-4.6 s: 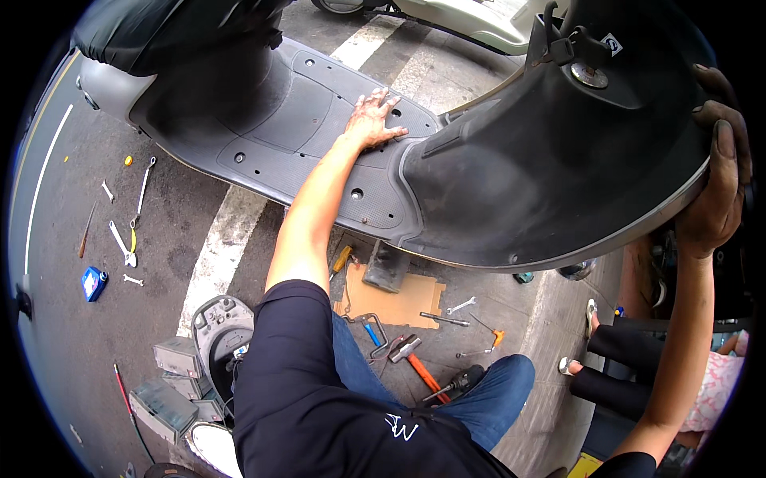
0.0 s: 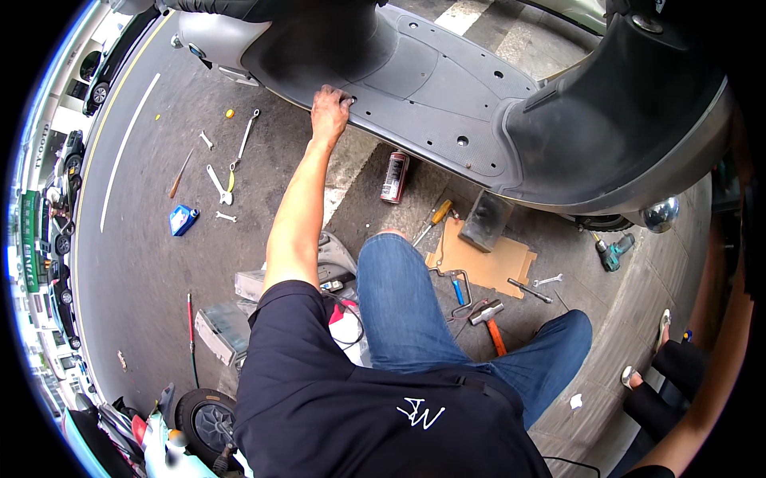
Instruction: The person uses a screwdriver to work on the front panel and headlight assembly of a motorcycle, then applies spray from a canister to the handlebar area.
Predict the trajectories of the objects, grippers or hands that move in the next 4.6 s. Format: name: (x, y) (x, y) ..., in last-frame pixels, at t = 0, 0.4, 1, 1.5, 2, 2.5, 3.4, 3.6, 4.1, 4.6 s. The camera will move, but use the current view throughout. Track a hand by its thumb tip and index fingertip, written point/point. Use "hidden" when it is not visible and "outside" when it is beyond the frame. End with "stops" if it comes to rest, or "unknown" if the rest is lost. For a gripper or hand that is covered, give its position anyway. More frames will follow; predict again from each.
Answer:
left hand: (348, 100)/(348, 98) (411, 148)/(412, 140) (448, 199)/(455, 162) (514, 260)/(510, 236) unknown

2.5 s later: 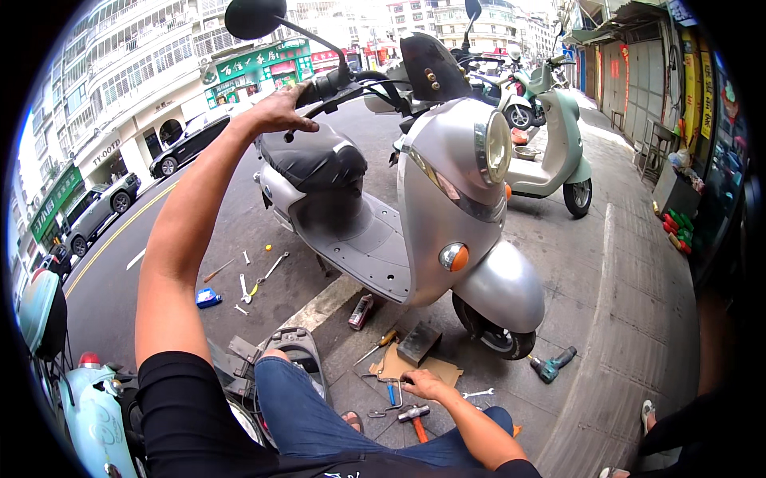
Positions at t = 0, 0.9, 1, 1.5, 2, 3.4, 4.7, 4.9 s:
red and white spray can with straw: (360, 312) (360, 312) (360, 312) (360, 312) (360, 312) (361, 314) (422, 225) (433, 137)
silver scooter's black handlebar: (365, 86) (350, 92) hidden hidden hidden (404, 63) stops
left hand: (310, 128)/(304, 80) (302, 109)/(301, 76) unknown
right hand: (402, 387)/(403, 379) (425, 393)/(428, 386) (432, 389)/(434, 384) (420, 419)/(425, 416) (401, 362)/(403, 358) (429, 242)/(442, 205) (399, 199)/(478, 118) (412, 114)/(423, 32)

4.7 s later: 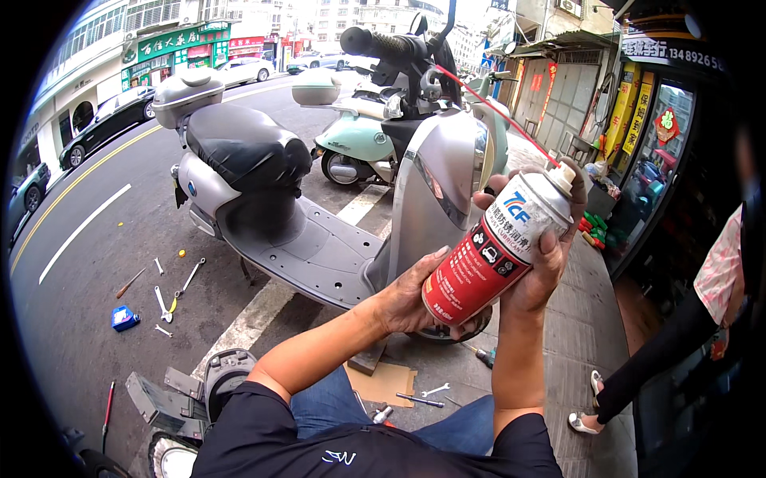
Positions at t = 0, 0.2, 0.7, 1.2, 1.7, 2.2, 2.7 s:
red and white spray can with straw: (497, 249) (538, 170) (490, 151) (487, 147) (497, 150) (495, 149) (482, 169)
left hand: (436, 240)/(478, 263) (372, 108)/(377, 99) (387, 19)/(385, 5) (384, 39)/(384, 18) (423, 111)/(372, 11) (447, 111)/(378, 10) (439, 104)/(387, 17)
right hand: (542, 233)/(563, 159) (521, 141)/(568, 78) (461, 124)/(469, 69) (453, 119)/(458, 65) (466, 122)/(475, 67) (470, 121)/(483, 69) (481, 139)/(507, 109)

